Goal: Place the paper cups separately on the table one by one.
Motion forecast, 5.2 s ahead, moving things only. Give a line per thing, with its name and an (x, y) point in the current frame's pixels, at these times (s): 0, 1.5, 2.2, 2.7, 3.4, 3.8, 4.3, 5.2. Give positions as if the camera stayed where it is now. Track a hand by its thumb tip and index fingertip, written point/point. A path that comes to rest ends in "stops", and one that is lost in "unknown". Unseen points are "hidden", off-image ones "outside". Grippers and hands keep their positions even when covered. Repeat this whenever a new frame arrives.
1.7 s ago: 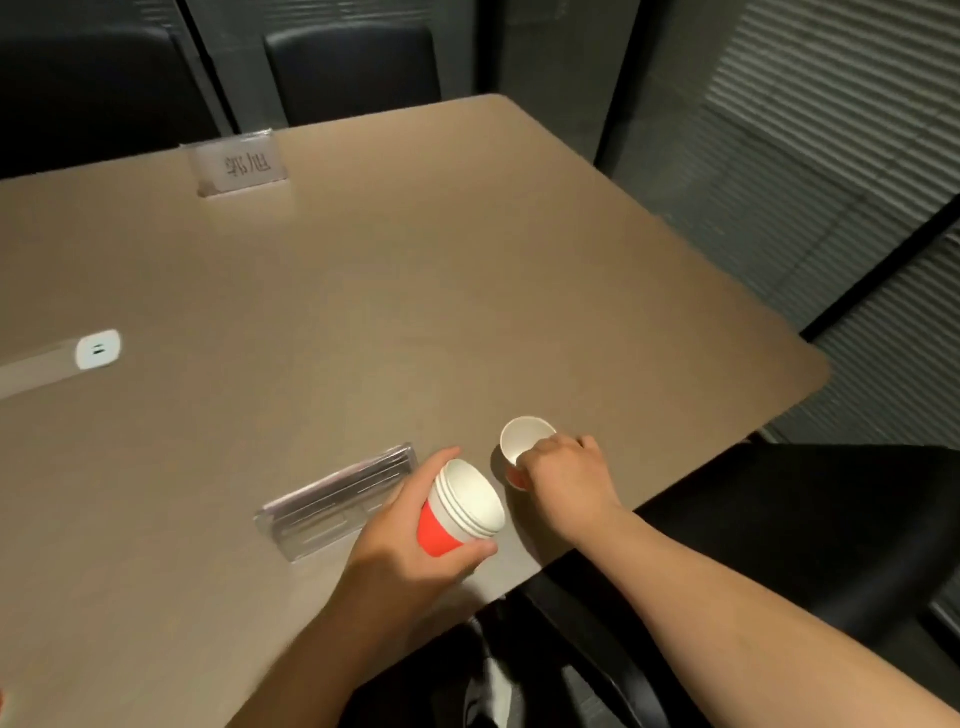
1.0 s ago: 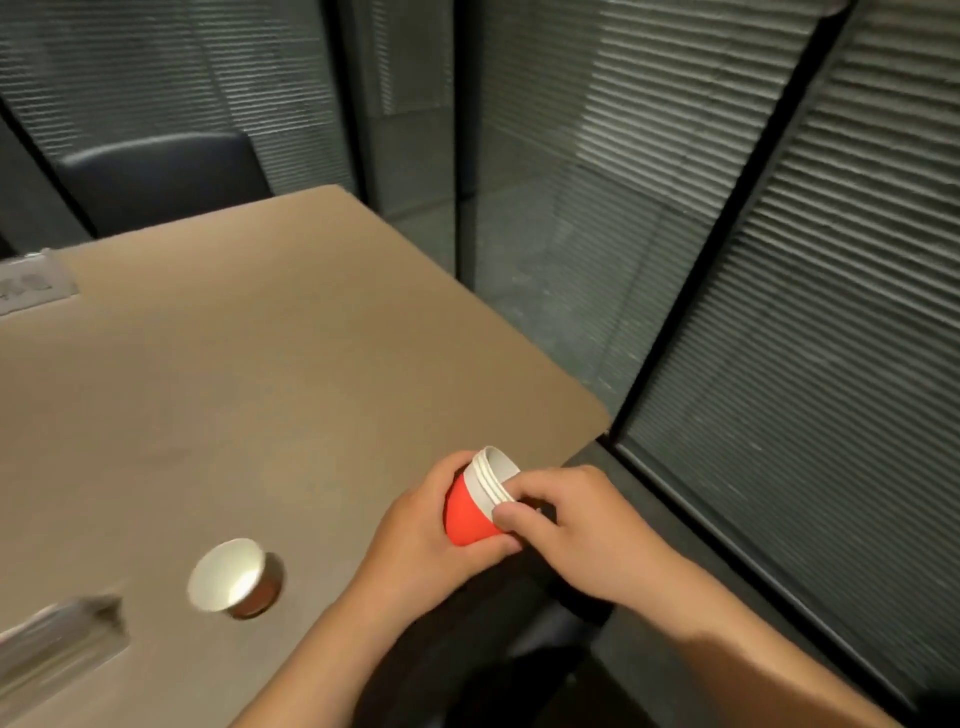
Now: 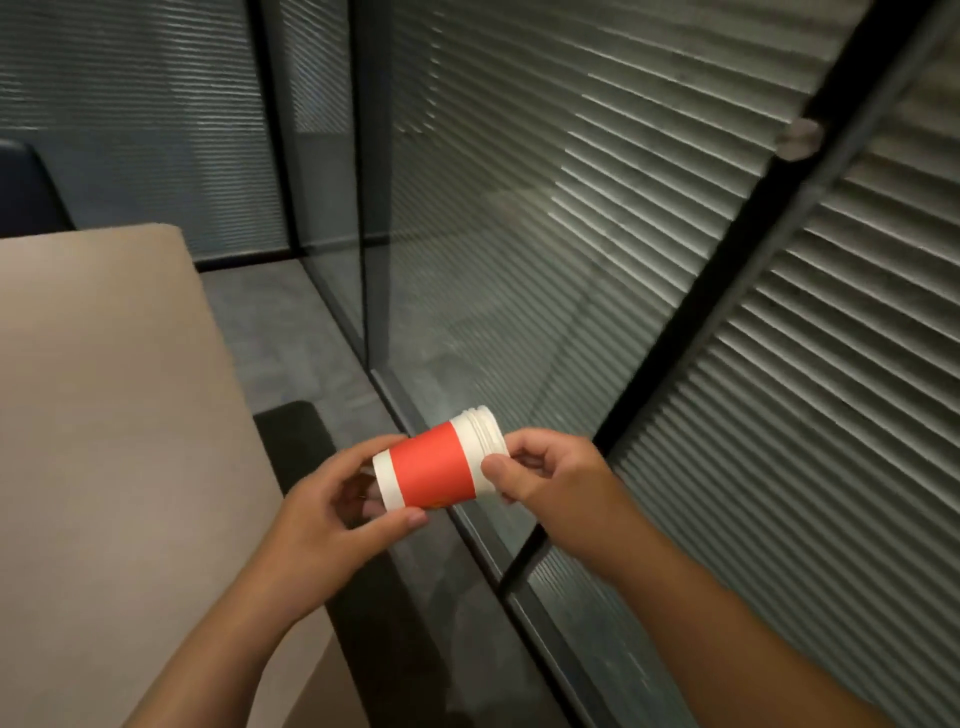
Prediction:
red and white paper cup: (439, 464) (159, 49) outside outside outside outside outside outside
left hand: (429, 526)/(412, 442) (160, 55)/(142, 46) outside outside outside outside outside outside
right hand: (485, 465)/(481, 472) (185, 53)/(181, 50) outside outside outside outside outside outside

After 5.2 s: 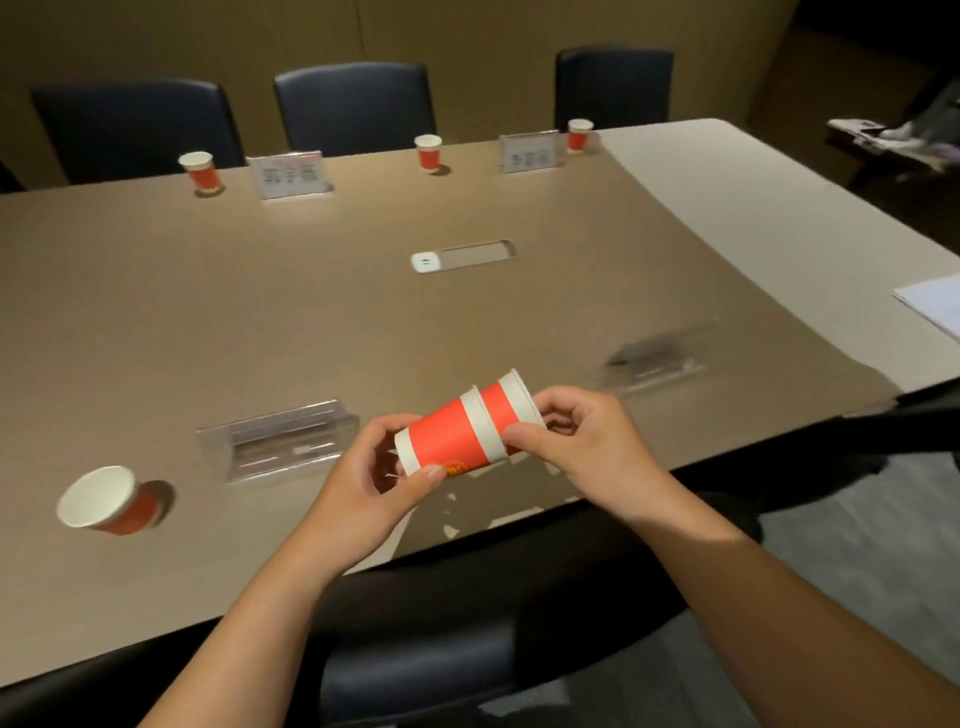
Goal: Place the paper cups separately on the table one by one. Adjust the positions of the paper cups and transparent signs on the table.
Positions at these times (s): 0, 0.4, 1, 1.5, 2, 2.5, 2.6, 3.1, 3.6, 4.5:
red and white paper cup: (507, 408) (595, 368) (550, 384) stops
red and white paper cup: (450, 437) (537, 375) (553, 338) (900, 285) (916, 284) (821, 283) (827, 278) (808, 287) (803, 291) (833, 275)
transparent name sign: (663, 357) (663, 357) (663, 357) (663, 357) (663, 357) (660, 350) (653, 357) (632, 376) (639, 371) (669, 359)
left hand: (441, 474)/(427, 428) (499, 428)/(488, 387) (524, 406)/(509, 366) (800, 357)/(779, 315) (822, 337)/(830, 316) (736, 311)/(734, 293) (730, 319)/(713, 291) (678, 349)/(675, 333) (676, 347)/(676, 330) (602, 370)/(592, 379)
right hand: (505, 435)/(513, 431) (612, 376)/(610, 383) (578, 368)/(561, 359) (820, 328)/(808, 320) (878, 317)/(855, 318) (793, 316)/(779, 303) (800, 317)/(782, 289) (791, 328)/(761, 293) (792, 326)/(765, 300) (663, 350)/(665, 355)

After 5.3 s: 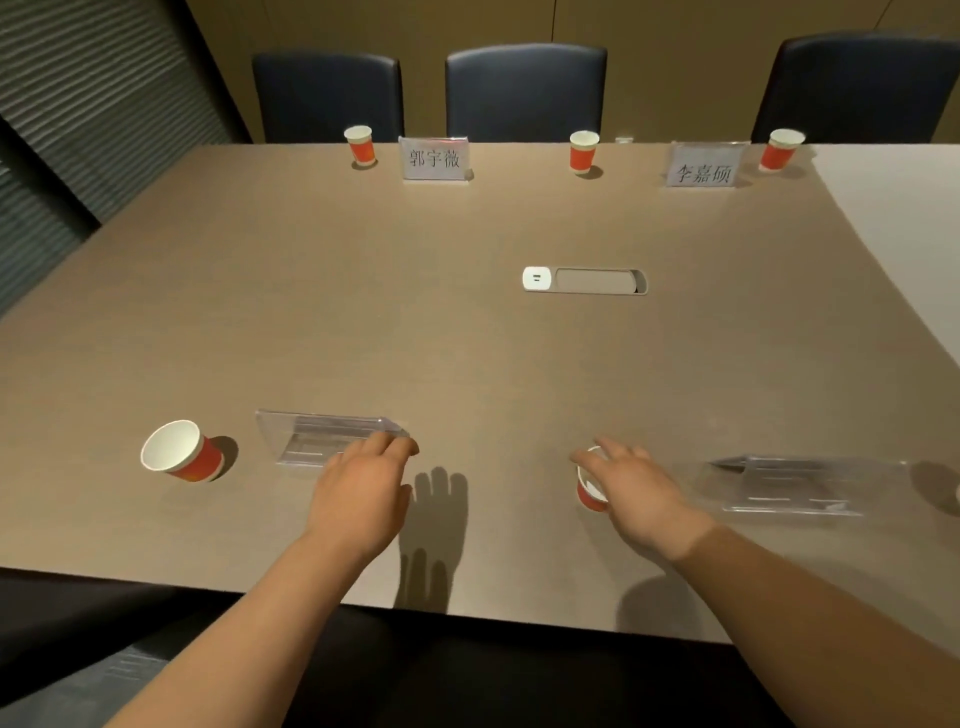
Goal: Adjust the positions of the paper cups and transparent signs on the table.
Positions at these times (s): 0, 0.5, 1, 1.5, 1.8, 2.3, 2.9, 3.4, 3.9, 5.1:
red and white paper cup: (183, 452) (183, 452) (183, 452) (189, 448) (193, 446) (218, 434) (218, 426) (222, 412) (222, 412) hidden
red and white paper cup: (593, 482) (546, 459) (552, 458) (558, 456) (558, 456) (558, 456) (558, 456) hidden hidden hidden
transparent name sign: (330, 440) (327, 442) (325, 438) (262, 443) (249, 436) (306, 437) (297, 431) (54, 433) hidden hidden
left hand: (403, 478)/(413, 441) (355, 439)/(368, 395) (348, 444)/(367, 406) (180, 449)/(193, 419) (165, 468)/(159, 409) (183, 454)/(215, 409) (195, 451)/(219, 379) outside outside outside
right hand: (623, 494)/(571, 451) (548, 458)/(534, 434) (494, 458)/(501, 398) (270, 468)/(280, 467) (251, 452)/(258, 411) (316, 435)/(315, 414) (309, 438)/(311, 409) outside outside outside

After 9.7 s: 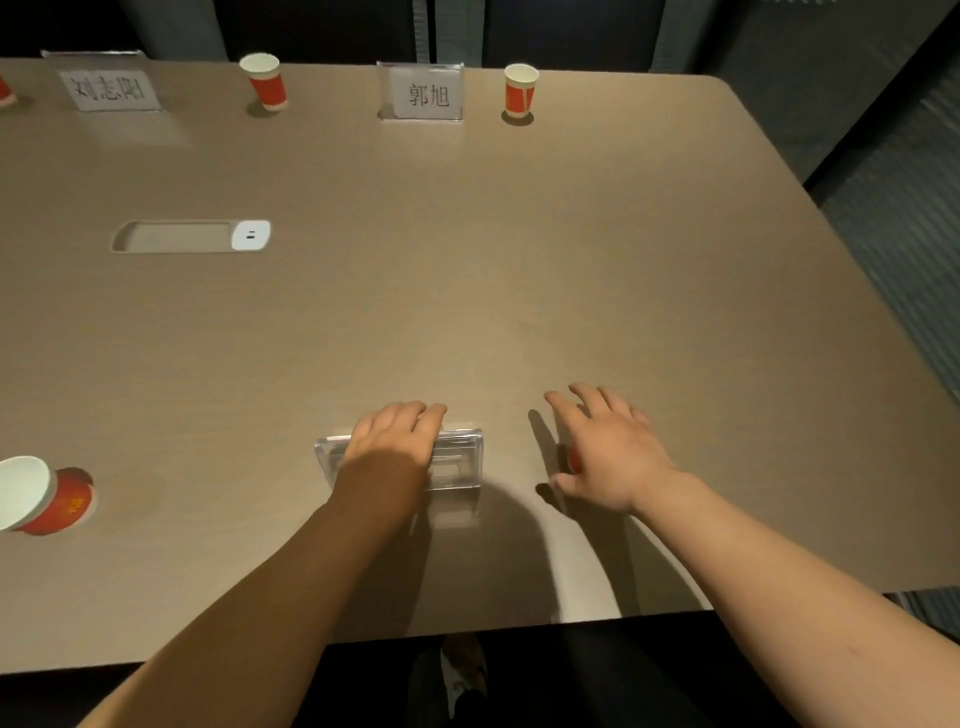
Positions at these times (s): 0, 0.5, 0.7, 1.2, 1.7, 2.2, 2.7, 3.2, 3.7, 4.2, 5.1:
red and white paper cup: (574, 458) (607, 445) (607, 445) (607, 445) (607, 445) (607, 445) (607, 445) hidden hidden hidden hidden
red and white paper cup: (42, 497) (42, 497) (42, 497) (42, 497) (10, 504) (169, 465) (161, 473) (175, 472) stops
transparent name sign: (402, 461) (439, 451) (439, 451) (439, 451) (439, 451) (439, 451) (439, 451) (439, 451) (439, 451) hidden hidden
left hand: (419, 480)/(437, 419) (125, 540)/(50, 606) outside outside outside outside outside outside outside outside outside
right hand: (549, 479)/(551, 393) (155, 571)/(232, 582) outside outside outside (112, 485)/(130, 438) (123, 497)/(130, 441) outside outside outside outside

